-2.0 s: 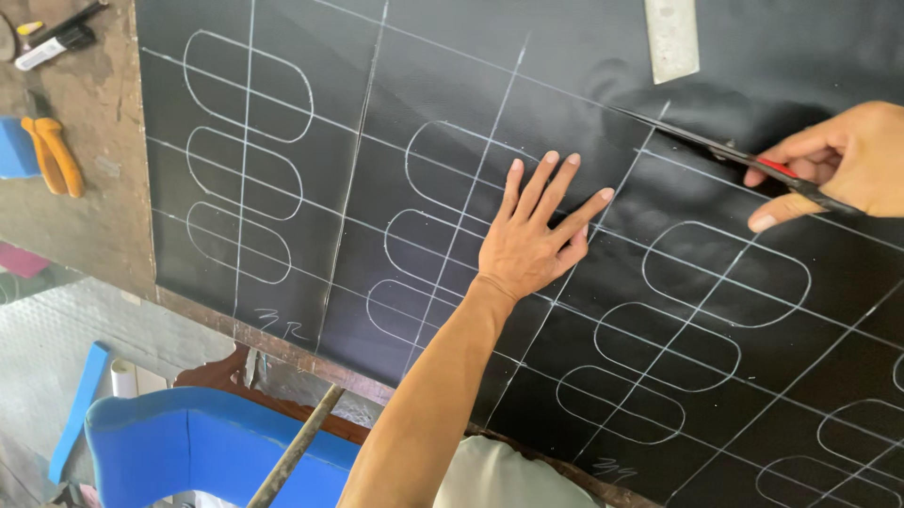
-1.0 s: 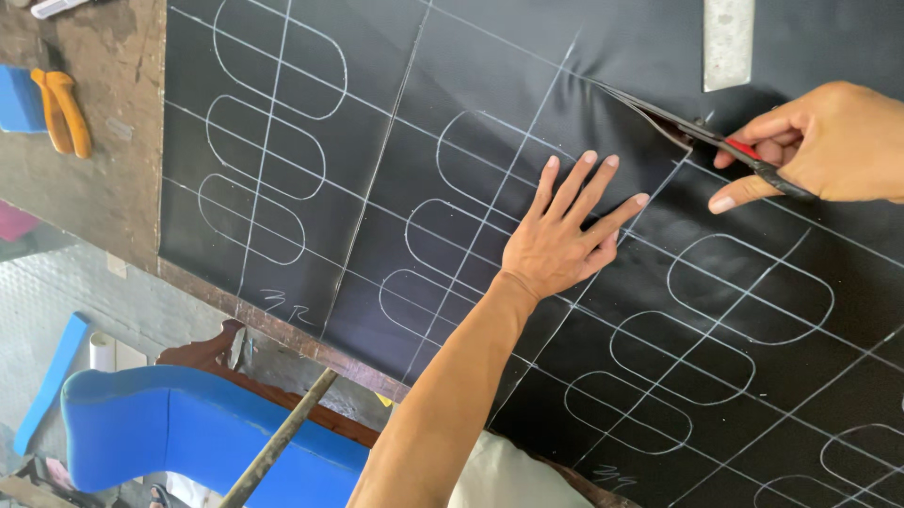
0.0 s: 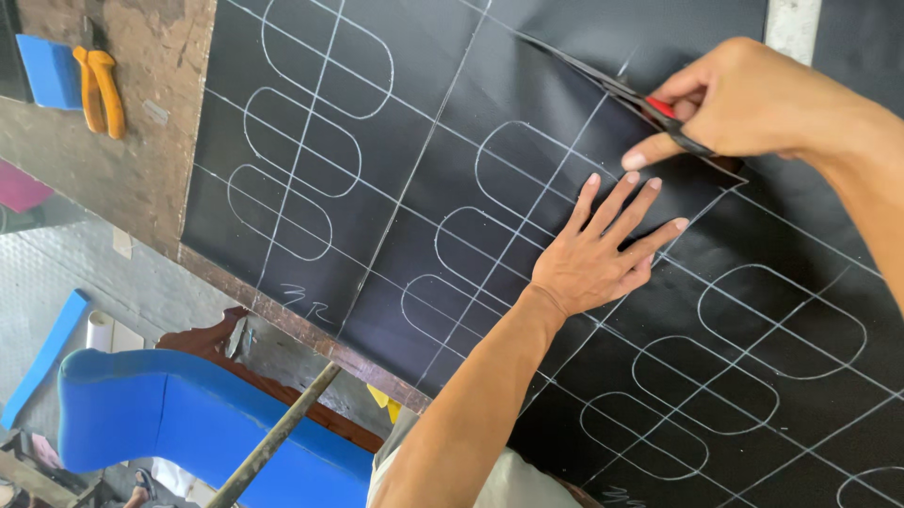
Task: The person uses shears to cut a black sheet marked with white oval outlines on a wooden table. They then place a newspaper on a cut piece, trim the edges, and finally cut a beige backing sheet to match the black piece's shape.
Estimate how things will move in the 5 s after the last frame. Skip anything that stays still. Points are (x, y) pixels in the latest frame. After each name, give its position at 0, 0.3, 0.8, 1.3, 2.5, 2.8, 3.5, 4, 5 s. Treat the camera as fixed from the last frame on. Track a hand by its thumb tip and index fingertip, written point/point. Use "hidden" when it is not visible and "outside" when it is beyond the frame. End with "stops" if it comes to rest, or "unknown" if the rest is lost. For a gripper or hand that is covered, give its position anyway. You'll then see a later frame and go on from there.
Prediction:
shears with red and black handles: (633, 96) (613, 83) (632, 66) (662, 82) (576, 53) (540, 34) outside outside outside
left hand: (651, 258)/(688, 218) (653, 264)/(689, 221) (670, 267)/(699, 207) (469, 145)/(477, 88) (473, 151)/(484, 92) (473, 151)/(484, 92) (475, 153)/(486, 94) (477, 149)/(485, 89) (474, 145)/(484, 84)
right hand: (645, 166)/(669, 126) (618, 152)/(643, 116) (620, 139)/(635, 100) (656, 147)/(674, 107) (577, 120)/(602, 91) (538, 99)/(563, 67) (443, 44)/(476, 4) (392, 14)/outside outside

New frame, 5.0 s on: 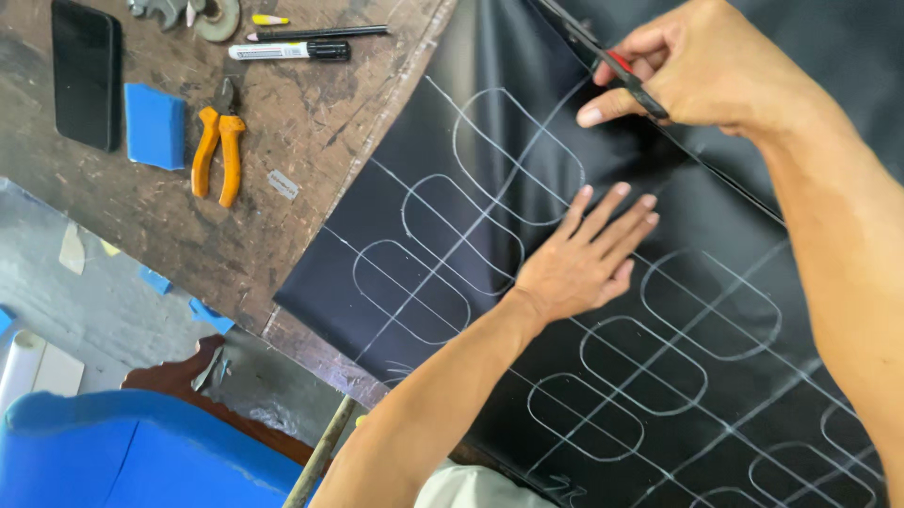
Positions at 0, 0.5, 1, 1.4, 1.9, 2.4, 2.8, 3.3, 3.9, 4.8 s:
shears with red and black handles: (590, 45) (579, 45) (570, 48) (561, 34) (666, 73) (708, 424) outside outside stops
black rectangular piece marked 3R: (463, 236) (462, 229) (449, 230) (451, 230) (451, 230) (447, 229) (447, 239) (432, 234) stops
left hand: (627, 263)/(651, 212) (633, 257)/(651, 213) (466, 191)/(445, 131) (467, 192)/(444, 136) (458, 186)/(433, 129) (646, 162)/(650, 130) (644, 138)/(635, 135) (687, 434)/(723, 419) outside outside
right hand: (587, 123)/(606, 89) (580, 116)/(592, 91) (576, 117)/(584, 91) (573, 110)/(580, 79) (638, 171)/(651, 132) (668, 462)/(674, 440) outside outside outside outside

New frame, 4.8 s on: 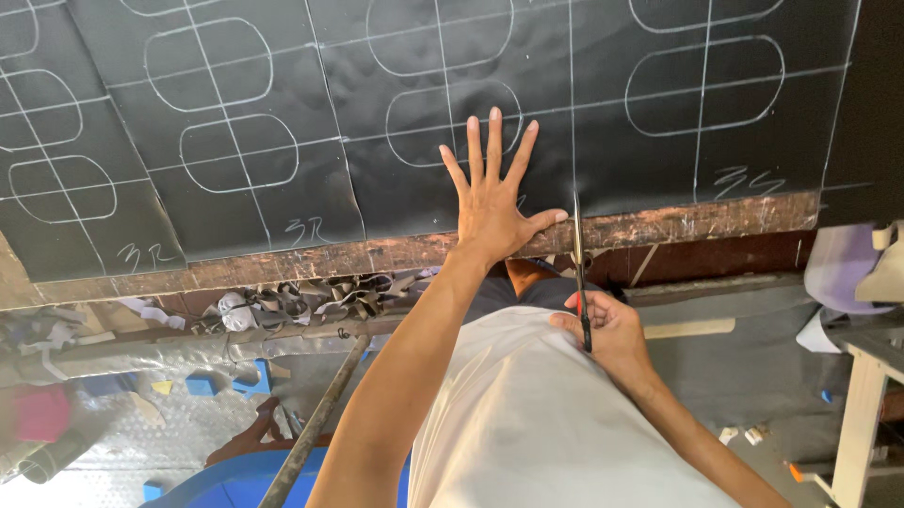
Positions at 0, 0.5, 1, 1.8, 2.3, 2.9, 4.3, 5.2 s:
shears with red and black handles: (581, 277) (568, 261) (567, 256) (581, 238) (582, 206) (584, 163) outside outside
right hand: (554, 319)/(566, 308) (544, 305)/(558, 300) (540, 305)/(558, 298) (552, 281)/(564, 272) (554, 252)/(565, 244) (556, 208)/(566, 203) (550, 35)/(562, 41) outside

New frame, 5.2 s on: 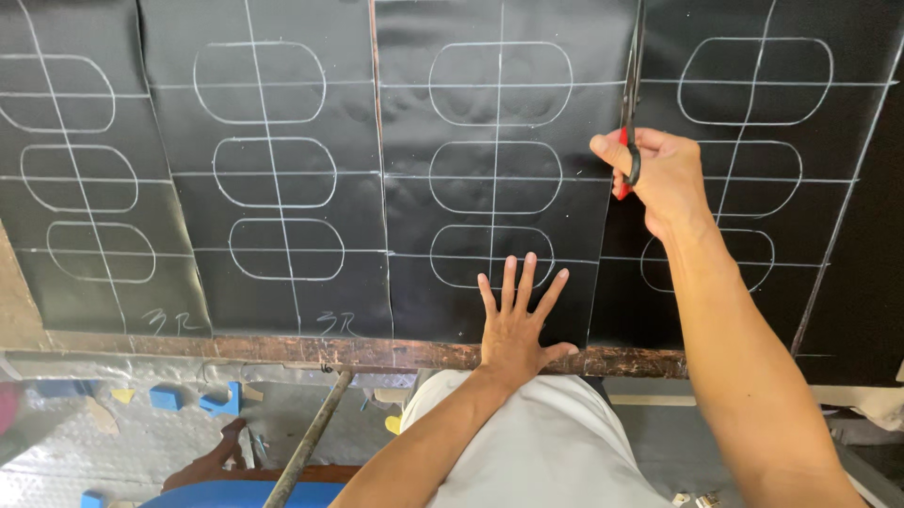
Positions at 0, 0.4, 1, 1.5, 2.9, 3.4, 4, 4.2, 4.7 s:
shears with red and black handles: (629, 110) (632, 104) (633, 105) (730, 101) outside outside outside outside (868, 17)
right hand: (597, 144)/(605, 146) (599, 141)/(606, 142) (602, 139)/(606, 145) (696, 163)/(689, 159) outside outside outside outside outside

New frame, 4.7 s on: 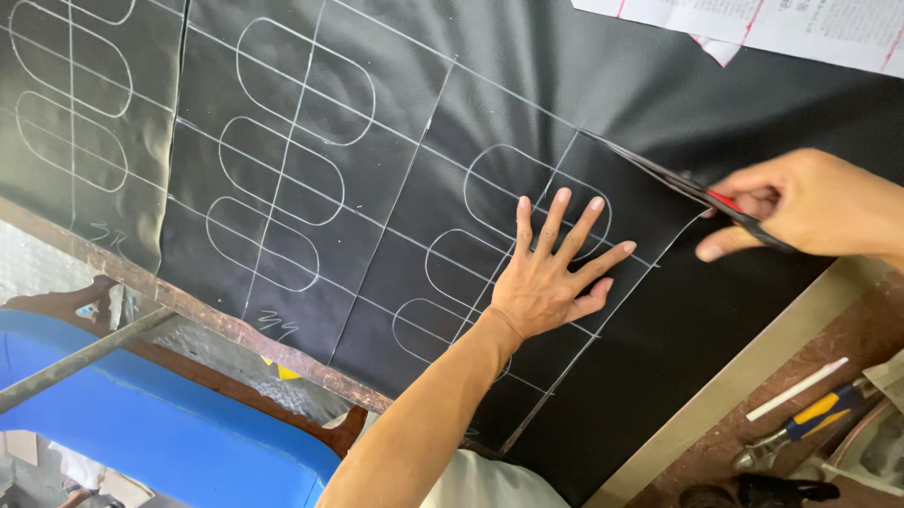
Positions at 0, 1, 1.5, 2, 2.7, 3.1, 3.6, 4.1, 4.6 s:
shears with red and black handles: (692, 190) (644, 160) (656, 152) (634, 138) (579, 117) (568, 107) (544, 91) (502, 74) (457, 51)
left hand: (609, 284)/(634, 243) (610, 273)/(618, 223) (496, 172)/(446, 106) stops
right hand: (699, 254)/(728, 223) (644, 220)/(660, 185) (662, 209)/(671, 178) (644, 200)/(661, 167) (587, 181)/(608, 150) (572, 173)/(590, 141) (559, 160)/(579, 130) (511, 143)/(535, 118) (467, 115)/(488, 84)

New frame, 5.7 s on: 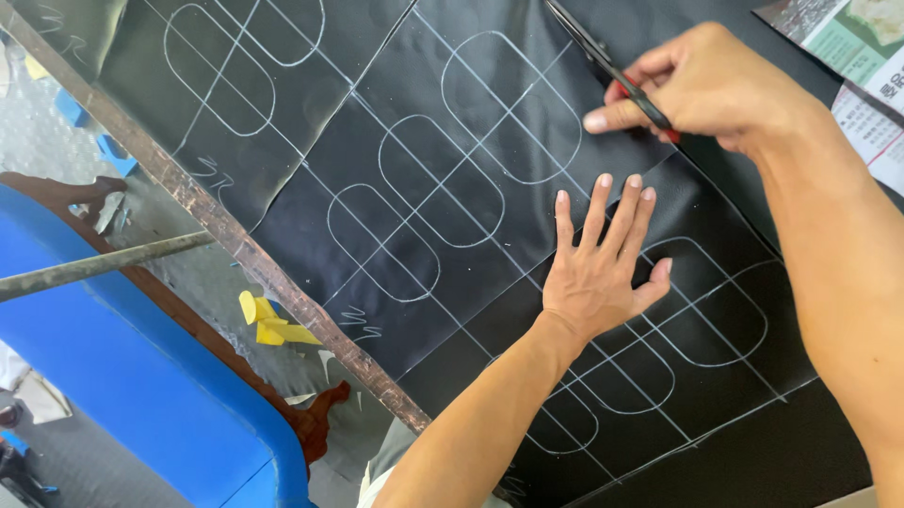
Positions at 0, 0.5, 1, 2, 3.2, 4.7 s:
shears with red and black handles: (605, 63) (583, 37) (567, 15) outside outside outside
black rectangular piece marked 3S: (614, 363) (614, 363) (614, 363) (594, 368) (535, 338) (508, 298)
left hand: (664, 261)/(645, 190) (664, 263)/(644, 192) (664, 264)/(646, 192) (644, 248)/(646, 182) (481, 375)/(462, 282) (539, 332)/(533, 243)
right hand: (590, 130)/(617, 114) (566, 98)/(593, 82) (550, 82)/(576, 61) outside outside outside

